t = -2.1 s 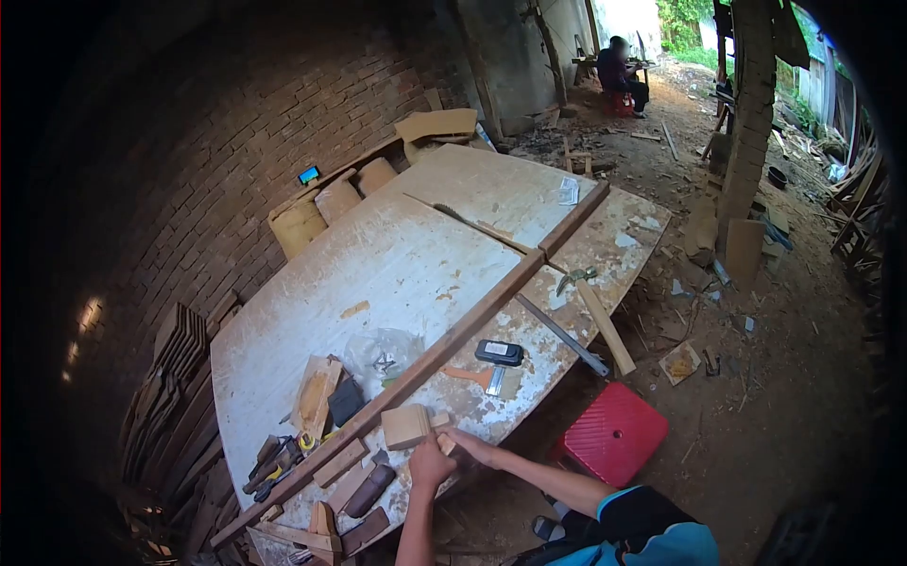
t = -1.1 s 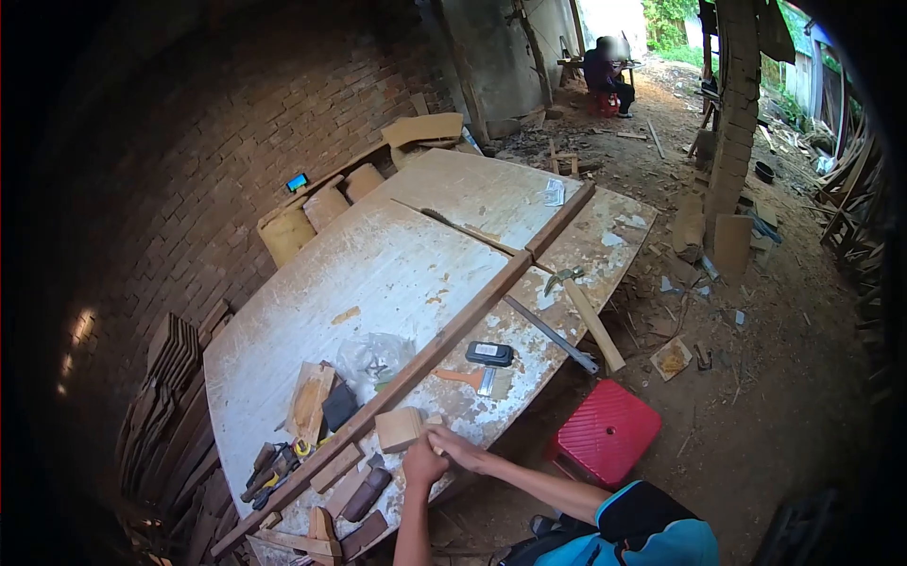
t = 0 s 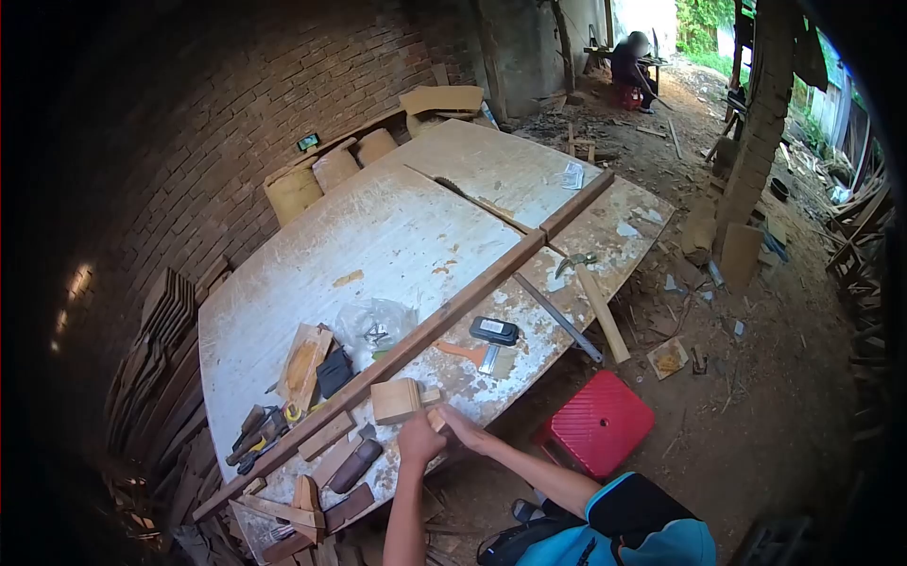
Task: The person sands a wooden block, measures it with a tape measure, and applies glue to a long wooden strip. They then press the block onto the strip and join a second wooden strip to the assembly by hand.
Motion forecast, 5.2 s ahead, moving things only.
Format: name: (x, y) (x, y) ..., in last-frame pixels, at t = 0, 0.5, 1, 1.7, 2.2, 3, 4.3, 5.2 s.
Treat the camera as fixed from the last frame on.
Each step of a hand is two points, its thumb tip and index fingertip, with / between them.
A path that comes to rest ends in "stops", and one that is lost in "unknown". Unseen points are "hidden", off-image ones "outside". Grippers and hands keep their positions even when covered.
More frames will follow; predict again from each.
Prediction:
small rectangular wooden block: (437, 420) (434, 422) (435, 419) (434, 419) (434, 418) (433, 417) (434, 416) (411, 444)
reddish-brown sandpaper piece: hidden hidden hidden (415, 401) (417, 419) hidden hidden (486, 319)
left hand: (443, 432)/(427, 419) (439, 429)/(426, 417) (446, 431)/(427, 413) (442, 428)/(424, 413) (440, 431)/(427, 413) (434, 430)/(419, 408) (436, 430)/(425, 414) (420, 459)/(398, 445)
right hand: (438, 411)/(427, 407) (428, 406)/(419, 400) (432, 405)/(424, 404) (431, 399)/(411, 398) (409, 428)/(405, 411) (427, 401)/(416, 401) (441, 408)/(427, 403) (472, 363)/(466, 343)

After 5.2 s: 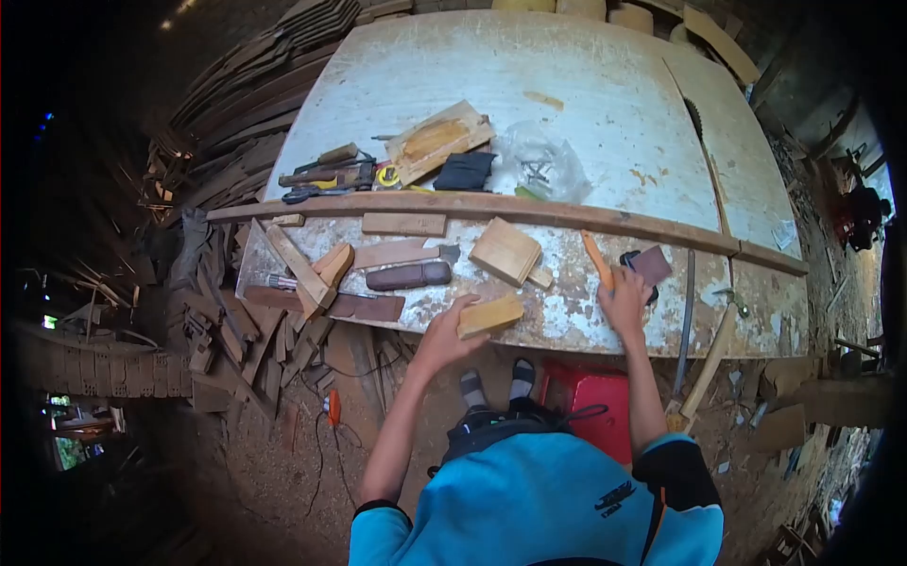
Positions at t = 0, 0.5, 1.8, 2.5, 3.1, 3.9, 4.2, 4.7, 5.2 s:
small rectangular wooden block: (490, 316) (496, 319) (489, 310) (495, 312) (488, 313) (510, 339) (491, 325) (495, 308) (495, 308)
orange-handled paintbrush: (605, 276) (543, 303) (532, 299) (514, 307) (514, 366) (534, 330) (551, 310) (598, 279) (598, 279)
left hand: (485, 337)/(478, 304) (485, 342)/(480, 309) (485, 330)/(478, 298) (483, 332)/(480, 302) (481, 334)/(475, 304) (495, 368)/(499, 295) (482, 351)/(477, 297) (406, 220)/(393, 200) (396, 197)/(384, 164)
right hand: (604, 290)/(615, 268) (540, 310)/(541, 300) (521, 309)/(526, 295) (517, 319)/(521, 298) (520, 381)/(513, 371) (525, 338)/(524, 328) (563, 308)/(561, 297) (591, 311)/(585, 307) (554, 322)/(553, 316)

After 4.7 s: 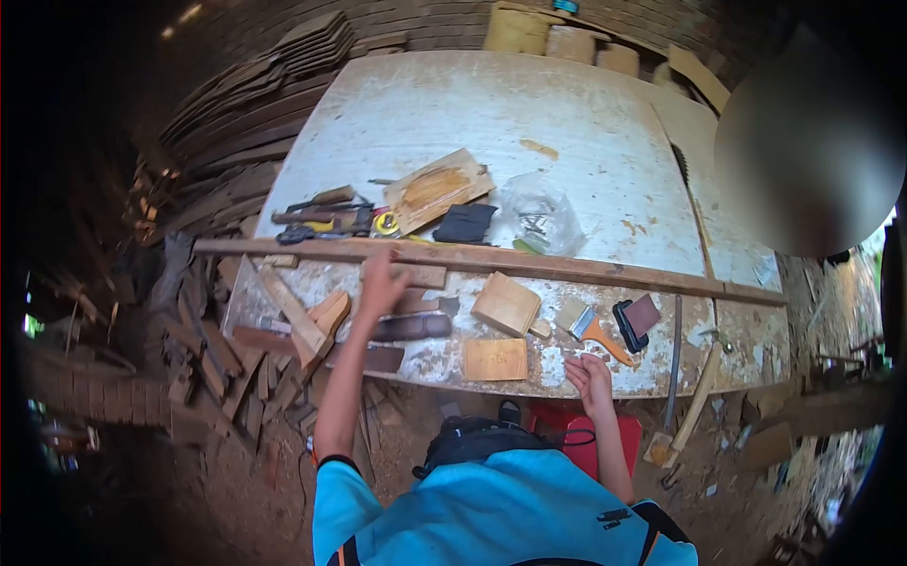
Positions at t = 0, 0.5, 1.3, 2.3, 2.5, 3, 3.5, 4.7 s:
yellow tape measure: (385, 222) (389, 222) (388, 217) (567, 349) (572, 352) (559, 354) (560, 352) (547, 356)
left hand: (410, 274)/(397, 253) (396, 246)/(383, 211) (395, 234)/(388, 212) (431, 345)/(434, 345) (449, 354)/(449, 353) (471, 361)/(465, 359) stops
right hand: (587, 360)/(581, 356) (553, 373)/(553, 367) (549, 357)/(552, 346) (562, 370)/(566, 338) (570, 369)/(575, 343) (560, 370)/(564, 346) (559, 368)/(562, 345) (548, 373)/(549, 347)

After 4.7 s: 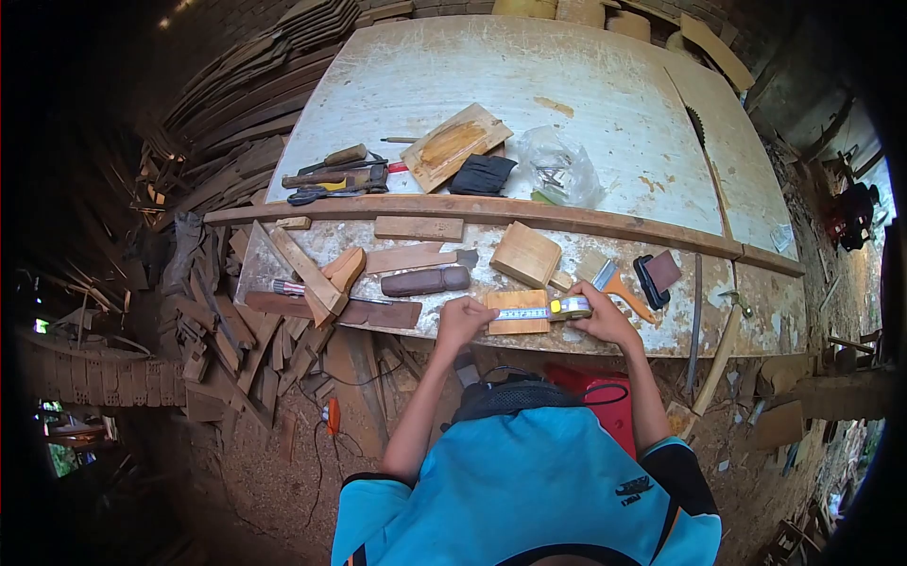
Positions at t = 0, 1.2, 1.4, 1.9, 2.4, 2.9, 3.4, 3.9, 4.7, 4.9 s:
yellow tape measure: (570, 307) (578, 382) (562, 389) (556, 400) (561, 384) (602, 314) stops
left hand: (496, 311)/(487, 316) (511, 344)/(503, 295) (514, 346)/(499, 299) (517, 351)/(520, 298) (514, 352)/(518, 297) (494, 322)/(496, 297) (497, 447)/(505, 436) (632, 529)/(629, 523) (725, 438)/(720, 436) (733, 444)/(727, 445)
right hand: (571, 325)/(571, 298) (583, 374)/(568, 358) (562, 373)/(547, 368) (557, 386)/(542, 381) (566, 372)/(565, 355) (592, 324)/(619, 305) (616, 437)/(628, 415) outside/(622, 562) (774, 469)/(771, 467) (796, 421)/(793, 421)

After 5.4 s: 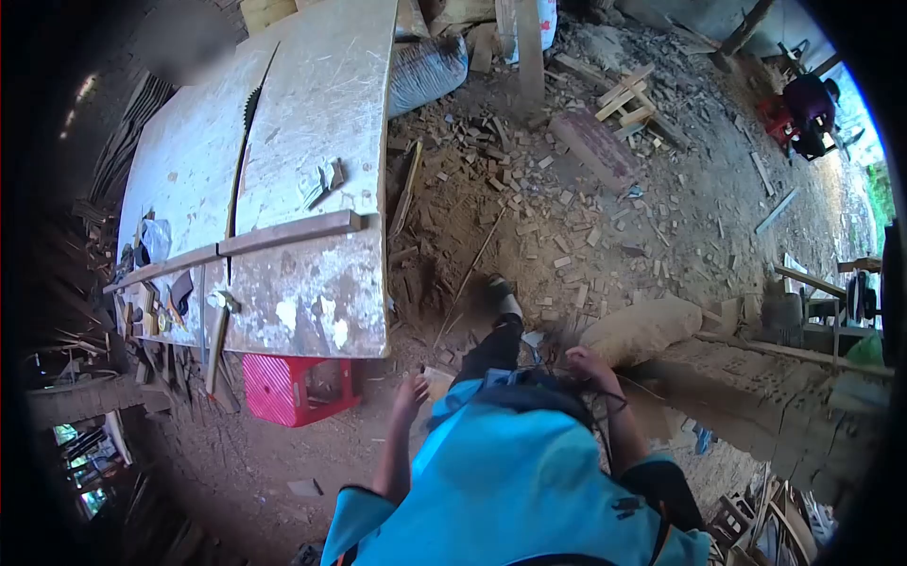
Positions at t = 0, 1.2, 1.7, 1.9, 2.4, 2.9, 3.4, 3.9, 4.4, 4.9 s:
long wooden strip with forked end: (407, 188) (415, 167) (426, 172) (449, 128) (494, 30) (395, 15) (318, 269) (289, 417) (290, 486) (239, 486)
left hand: (410, 379)/(415, 377) (413, 164)/(408, 170) (446, 172)/(444, 170) (468, 144)/(472, 143) (500, 56)/(490, 57) (504, 119)/(502, 128) (488, 329)/(479, 332) (428, 438)/(434, 444) (373, 516)/(374, 520) (292, 523)/(300, 519)
right hand: (570, 358)/(565, 355) (503, 192)/(501, 195) (492, 171)/(493, 177) (493, 150)/(492, 160) (485, 43)/(490, 42) outside/(398, 8) (190, 204)/(207, 237) (190, 399)/(200, 393) (228, 458)/(229, 453) (183, 438)/(186, 443)

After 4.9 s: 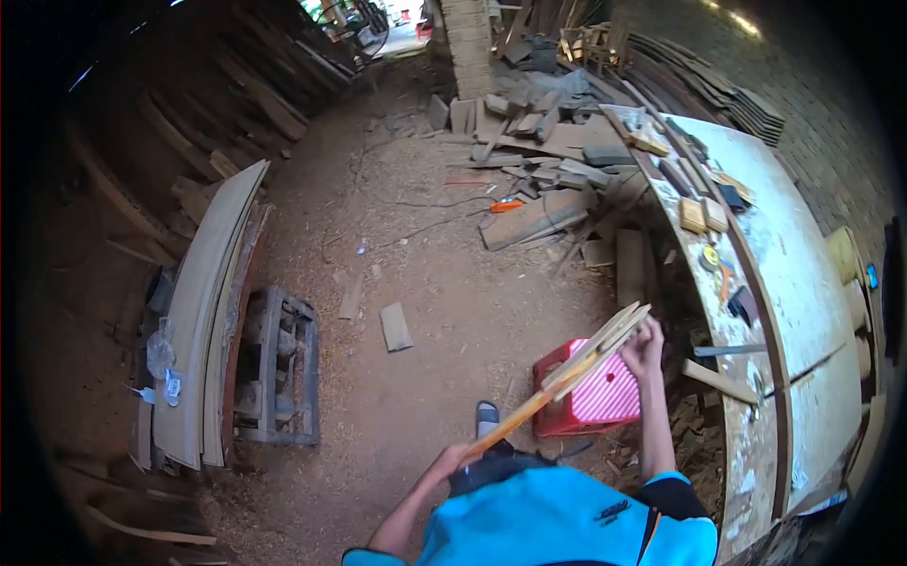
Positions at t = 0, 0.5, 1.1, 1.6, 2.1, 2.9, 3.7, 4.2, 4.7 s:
long wooden strip with forked end: (553, 389) (571, 222) (654, 126) (689, 92) (711, 84) (701, 71) (708, 73) (714, 90) (706, 83)
left hand: (479, 457)/(478, 459) (474, 244)/(483, 243) (614, 60)/(617, 66) (673, 27)/(678, 33) (698, 38)/(708, 43) (687, 34)/(701, 42) (699, 39)/(713, 46) (704, 43)/(715, 48) (694, 37)/(705, 43)
right hand: (652, 320)/(634, 313) (673, 206)/(666, 202) (698, 216)/(688, 212) (744, 204)/(743, 203) (724, 198)/(730, 219) (729, 206)/(732, 221) (727, 201)/(733, 223) (727, 201)/(734, 223) (735, 213)/(738, 230)

